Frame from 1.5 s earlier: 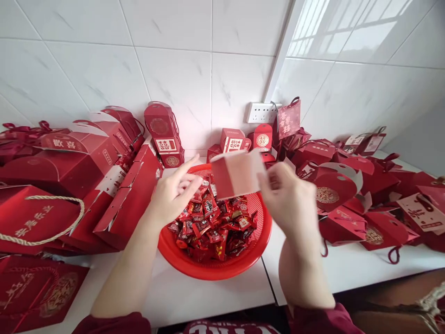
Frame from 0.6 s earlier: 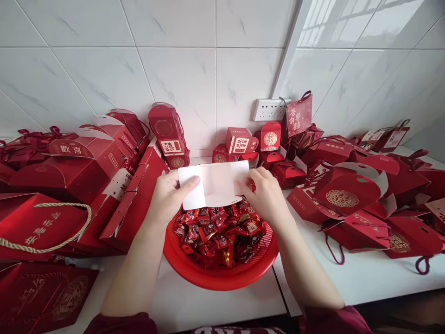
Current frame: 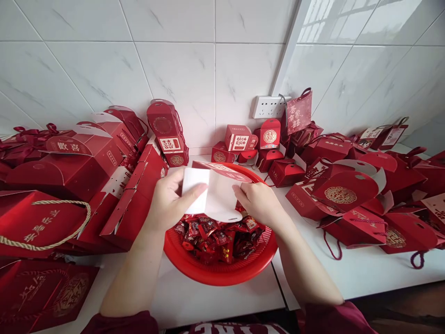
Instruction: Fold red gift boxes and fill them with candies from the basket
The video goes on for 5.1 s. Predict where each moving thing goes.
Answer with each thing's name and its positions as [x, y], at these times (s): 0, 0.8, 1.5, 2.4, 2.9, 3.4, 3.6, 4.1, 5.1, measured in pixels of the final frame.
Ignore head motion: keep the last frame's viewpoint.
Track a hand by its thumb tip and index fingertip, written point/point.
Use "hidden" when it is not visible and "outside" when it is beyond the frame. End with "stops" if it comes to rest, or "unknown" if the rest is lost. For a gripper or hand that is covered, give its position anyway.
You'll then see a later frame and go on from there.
small red gift box with white interior: [216, 192] [218, 193] [216, 189] [230, 215] [237, 212] [236, 210] [224, 208] [199, 181] [197, 190]
left hand: [205, 184]/[197, 177] [198, 185]/[184, 197] [201, 203]/[191, 229] [206, 218]/[196, 223] [231, 242]/[234, 226] [236, 222]/[244, 207] [210, 189]/[212, 162] [185, 182]/[188, 168] [180, 175]/[181, 175]
right hand: [236, 186]/[244, 203] [235, 190]/[244, 204] [235, 191]/[250, 207] [233, 192]/[228, 174] [242, 185]/[251, 196] [244, 183]/[248, 192] [237, 186]/[231, 175] [262, 187]/[254, 189] [247, 234]/[231, 226]

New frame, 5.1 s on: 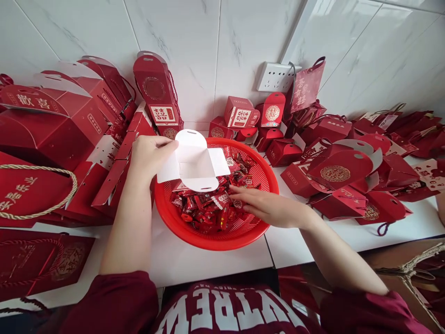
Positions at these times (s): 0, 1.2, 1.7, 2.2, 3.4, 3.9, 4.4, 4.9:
small red gift box with white interior: [194, 163] [198, 164] [208, 184] [214, 191] [187, 155] stops
small dark red wrapped candy: hidden [219, 201] [220, 200] hidden [187, 170] stops
left hand: [175, 146]/[176, 147] [176, 145]/[177, 148] [204, 166]/[197, 170] [207, 175]/[184, 180] [166, 138]/[166, 147] unknown
right hand: [244, 206]/[229, 200] [228, 205]/[224, 207] [232, 199]/[221, 203] [216, 188]/[212, 192] unknown

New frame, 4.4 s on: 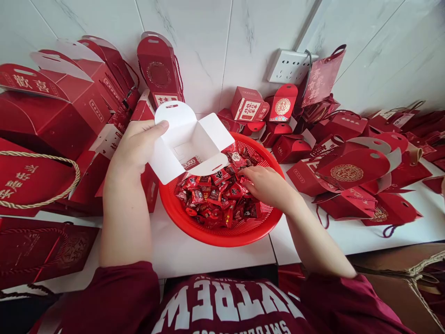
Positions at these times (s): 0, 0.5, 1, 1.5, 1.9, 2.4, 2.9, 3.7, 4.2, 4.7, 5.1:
small red gift box with white interior: [193, 148] [193, 149] [201, 149] [197, 162] [197, 162] [197, 162] [197, 162] [197, 162] [197, 162] [197, 162] [193, 167]
small dark red wrapped candy: [193, 164] [193, 164] hidden hidden hidden [206, 173] [206, 173] hidden hidden hidden [200, 174]
red date snack packet with black character: hidden hidden [244, 188] [244, 169] [234, 154] [234, 147] [227, 151] [231, 152] [233, 153] [235, 154] [244, 150]
right hand: [246, 180]/[241, 178] [237, 204]/[231, 196] [248, 191]/[245, 183] [257, 178]/[260, 169] [257, 147]/[250, 156] [249, 153]/[255, 173] [239, 166]/[240, 184] [239, 163]/[242, 168] [240, 162]/[241, 174] [240, 164]/[237, 160] [248, 158]/[241, 148]

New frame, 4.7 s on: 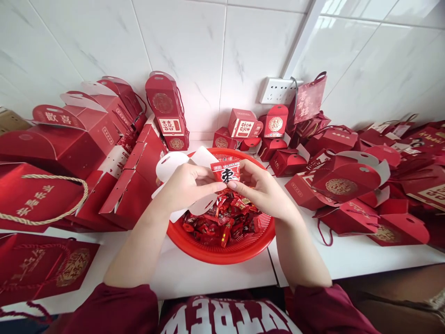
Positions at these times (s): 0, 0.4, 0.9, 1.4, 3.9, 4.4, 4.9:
small red gift box with white interior: [188, 184] [190, 185] [193, 193] [210, 210] [181, 155] [183, 156] [186, 158]
small dark red wrapped candy: hidden [197, 191] [200, 200] [208, 219] hidden hidden hidden
red date snack packet with black character: [226, 173] [234, 170] [212, 169] [207, 204] hidden hidden hidden
left hand: [228, 185]/[230, 179] [175, 164]/[161, 152] [189, 172]/[173, 184] [213, 185]/[196, 197] [161, 145]/[155, 161] [164, 144]/[155, 160] [166, 146]/[162, 161]
right hand: [230, 183]/[229, 178] [237, 177]/[232, 168] [227, 178]/[220, 167] [218, 199]/[209, 201] [205, 211]/[194, 220] [215, 212]/[206, 224] [212, 214]/[195, 226]

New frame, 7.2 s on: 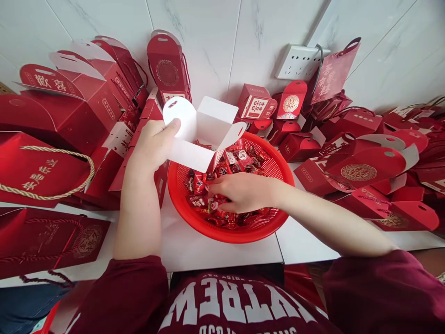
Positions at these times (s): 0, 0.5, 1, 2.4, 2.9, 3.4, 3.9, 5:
small red gift box with white interior: [203, 135] [197, 135] [214, 166] [227, 204] [227, 191] [233, 174] [235, 163] [230, 173]
red date snack packet with black character: hidden hidden [208, 166] [220, 201] [221, 191] [230, 174] [229, 167] hidden
red and white wrapped candy: hidden [198, 188] [262, 241] [235, 207] [235, 197] [244, 178] hidden hidden
left hand: [181, 121]/[169, 141] [174, 122]/[161, 142] [203, 135]/[197, 141] [231, 172]/[215, 178] [220, 165]/[197, 167] [222, 155]/[219, 152] [208, 137]/[208, 135] [219, 171]/[216, 170]
right hand: [221, 206]/[216, 202] [200, 204]/[199, 203] [268, 250]/[260, 253] [236, 197]/[231, 210] [272, 188]/[261, 175] [255, 191]/[251, 158] [257, 181]/[245, 169] [244, 182]/[236, 177]

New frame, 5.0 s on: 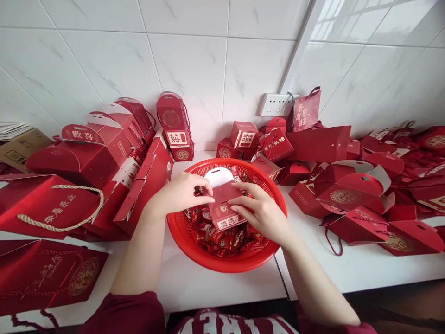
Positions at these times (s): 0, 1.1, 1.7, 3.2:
small red gift box with white interior: [224, 201] [210, 185] [185, 158] [179, 155]
left hand: [214, 200]/[211, 199] [207, 191]/[204, 165] [190, 159]/[191, 148] [191, 160]/[187, 154]
right hand: [236, 209]/[229, 204] [242, 279]/[238, 257] [241, 278]/[241, 262] [238, 276]/[242, 262]

